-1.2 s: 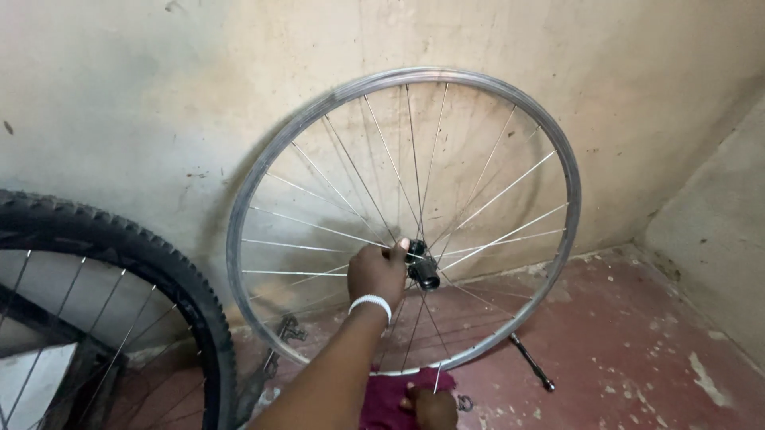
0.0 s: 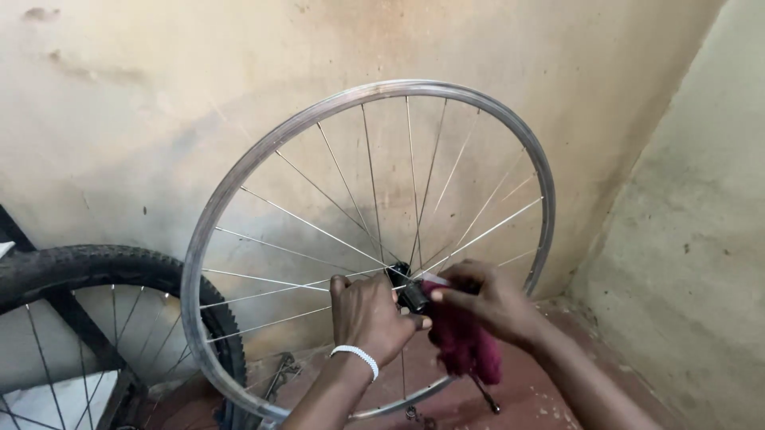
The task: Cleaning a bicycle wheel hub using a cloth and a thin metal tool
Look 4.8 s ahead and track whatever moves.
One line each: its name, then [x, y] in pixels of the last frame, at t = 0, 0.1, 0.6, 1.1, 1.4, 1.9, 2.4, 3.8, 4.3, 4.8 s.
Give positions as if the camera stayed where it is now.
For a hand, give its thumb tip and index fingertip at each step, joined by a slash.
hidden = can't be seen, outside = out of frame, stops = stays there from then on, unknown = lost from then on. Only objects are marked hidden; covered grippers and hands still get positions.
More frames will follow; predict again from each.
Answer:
silver spoked bicycle wheel without tire: [380, 257] [381, 256] [408, 286] [407, 259] [399, 260] [394, 269] [390, 274] [381, 287] [379, 296] [376, 297]
maroon cloth: [461, 337] [463, 351] [474, 372] [452, 360] [437, 368] [427, 365] [448, 343] [446, 347] [452, 357] [450, 353]
thin metal tool: [438, 279] [435, 278] [426, 278] [458, 268] [461, 268] [475, 277] [430, 277] [451, 269] [432, 278] [451, 271]
left hand: [430, 320]/[398, 313] [431, 316]/[408, 307] [414, 320]/[413, 321] [406, 308]/[409, 316] [399, 310]/[403, 318] [402, 315]/[399, 318] [405, 309]/[402, 314] [407, 316]/[404, 319] [407, 314]/[410, 321] [401, 318]/[401, 321]
right hand: [438, 296]/[440, 292] [435, 291]/[430, 286] [432, 300]/[431, 294] [424, 295]/[450, 304] [429, 293]/[439, 303] [438, 302]/[447, 302] [421, 307]/[434, 296] [427, 298]/[434, 297] [422, 302]/[438, 296] [424, 295]/[430, 293]

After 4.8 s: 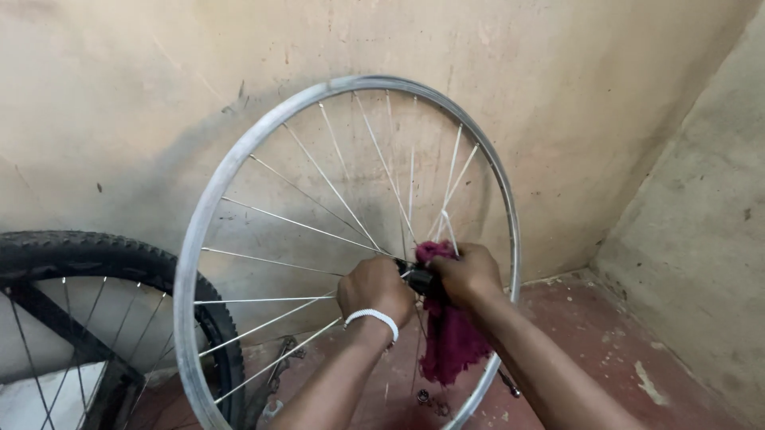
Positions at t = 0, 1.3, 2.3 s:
silver spoked bicycle wheel without tire: [363, 265] [363, 257] [378, 240]
maroon cloth: [449, 325] [447, 315] [464, 320]
right hand: [420, 262]/[427, 259] [434, 258]/[445, 246] [437, 257]/[436, 225]

